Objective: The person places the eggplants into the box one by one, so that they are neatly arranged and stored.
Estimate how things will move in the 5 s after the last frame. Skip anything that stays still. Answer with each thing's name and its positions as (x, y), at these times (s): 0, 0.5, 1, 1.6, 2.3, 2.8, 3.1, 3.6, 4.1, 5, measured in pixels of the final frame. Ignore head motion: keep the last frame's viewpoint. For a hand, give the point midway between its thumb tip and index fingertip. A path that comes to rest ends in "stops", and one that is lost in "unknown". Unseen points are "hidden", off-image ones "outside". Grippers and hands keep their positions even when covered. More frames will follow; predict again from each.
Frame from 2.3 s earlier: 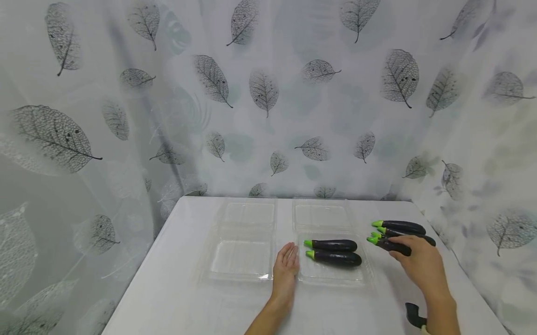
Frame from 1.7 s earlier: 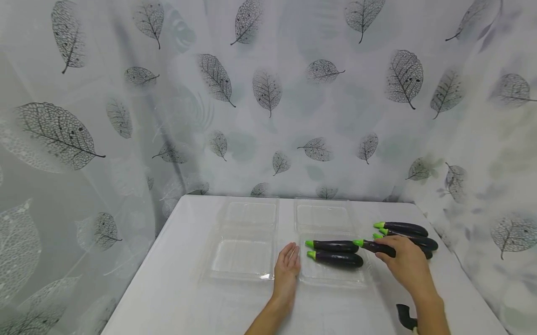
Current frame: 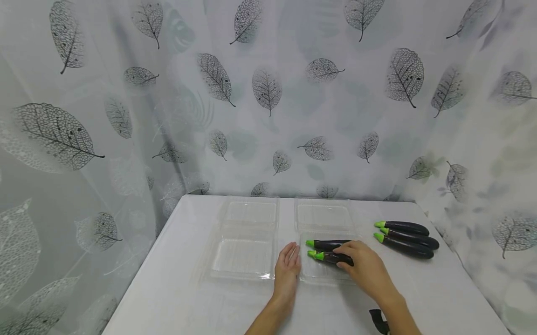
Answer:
dark purple eggplant with green stem: (337, 259) (331, 262) (331, 267) (331, 269) (331, 270) (332, 271) (340, 273) stops
left hand: (299, 254) (298, 252) (298, 252) (298, 252) (299, 251) (297, 249) (295, 242) (294, 228) (298, 220) (298, 221)
right hand: (339, 259) (333, 263) (332, 268) (332, 271) (332, 269) (331, 265) (337, 256) (358, 231) (371, 217) (364, 224)

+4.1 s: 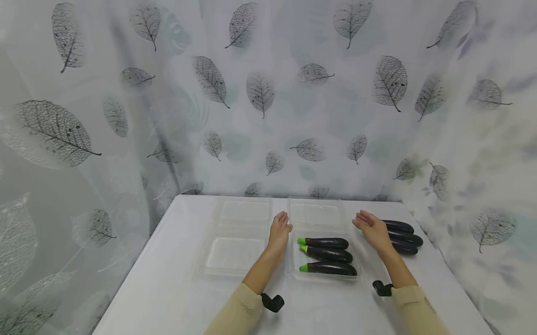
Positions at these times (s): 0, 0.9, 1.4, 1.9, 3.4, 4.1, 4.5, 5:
left hand: (289, 218) (290, 220) (290, 220) (290, 220) (290, 223) (291, 224) (292, 225) (291, 232)
right hand: (360, 215) (353, 222) (352, 224) (353, 223) (354, 231) (362, 229) (360, 233) (361, 237)

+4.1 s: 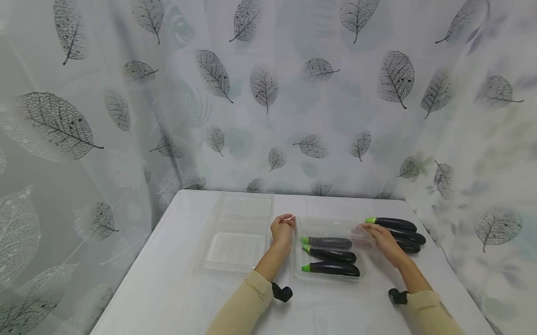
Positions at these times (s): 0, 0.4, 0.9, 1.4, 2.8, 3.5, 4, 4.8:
dark purple eggplant with green stem: (332, 268) (332, 268) (332, 268) (332, 268) (332, 268) (332, 268) (331, 268) (331, 256)
clear plastic clamshell box: (329, 251) (329, 252) (330, 252) (330, 252) (330, 253) (330, 252) (329, 250) (329, 240)
left hand: (294, 221) (295, 222) (294, 229) (292, 238) (297, 269) (297, 270) (296, 269) (298, 257)
right hand: (365, 227) (363, 231) (364, 235) (369, 249) (371, 280) (372, 281) (371, 277) (370, 263)

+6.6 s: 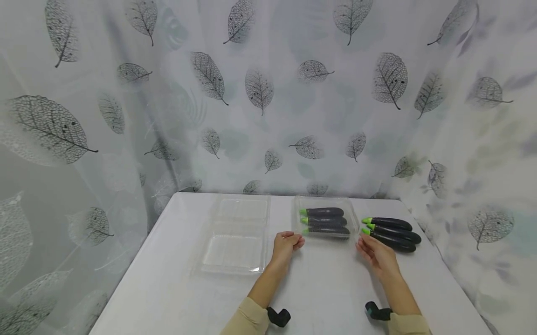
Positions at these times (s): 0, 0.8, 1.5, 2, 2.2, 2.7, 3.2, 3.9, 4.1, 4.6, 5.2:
dark purple eggplant with green stem: (391, 241) (391, 241) (386, 239) (387, 240) (387, 240) (389, 239) (388, 239) (391, 237) (392, 236) (394, 233) (392, 229)
left hand: (299, 234) (297, 237) (254, 229) (211, 226) (198, 230) (199, 236) (202, 238) (201, 238) (202, 238) (205, 239) (208, 240)
right hand: (365, 237) (371, 235) (385, 237) (391, 239) (392, 239) (397, 240) (399, 243) (402, 243) (403, 242) (405, 238) (401, 234)

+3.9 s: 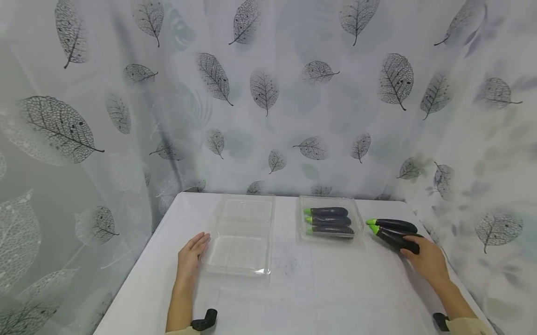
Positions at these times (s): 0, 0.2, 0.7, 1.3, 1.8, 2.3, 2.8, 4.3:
dark purple eggplant with green stem: (396, 239) (397, 238) (399, 235) (398, 231) (389, 227) (378, 227) (362, 226) (322, 225)
clear plastic clamshell box: (241, 237) (241, 237) (246, 238) (248, 238) stops
left hand: (205, 238) (206, 238) (210, 239) (213, 240) stops
right hand: (408, 245) (409, 244) (410, 240) (406, 236) (399, 232) (387, 232) (373, 231) (333, 228)

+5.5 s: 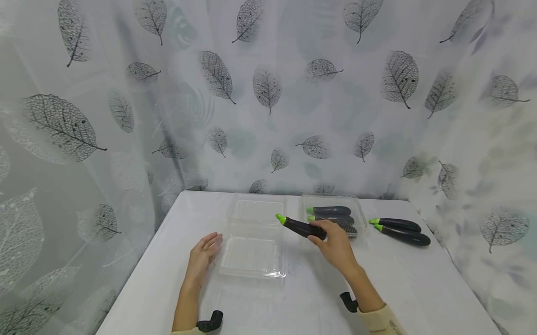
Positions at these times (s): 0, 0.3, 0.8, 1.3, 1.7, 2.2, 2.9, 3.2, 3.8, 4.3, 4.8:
dark purple eggplant with green stem: (303, 228) (299, 229) (290, 228) (281, 229) (274, 229) (266, 231) (258, 234) (257, 236) stops
right hand: (312, 231) (308, 231) (299, 231) (290, 232) (283, 232) (275, 232) (267, 234) (264, 236) (263, 241) (265, 238) (268, 236)

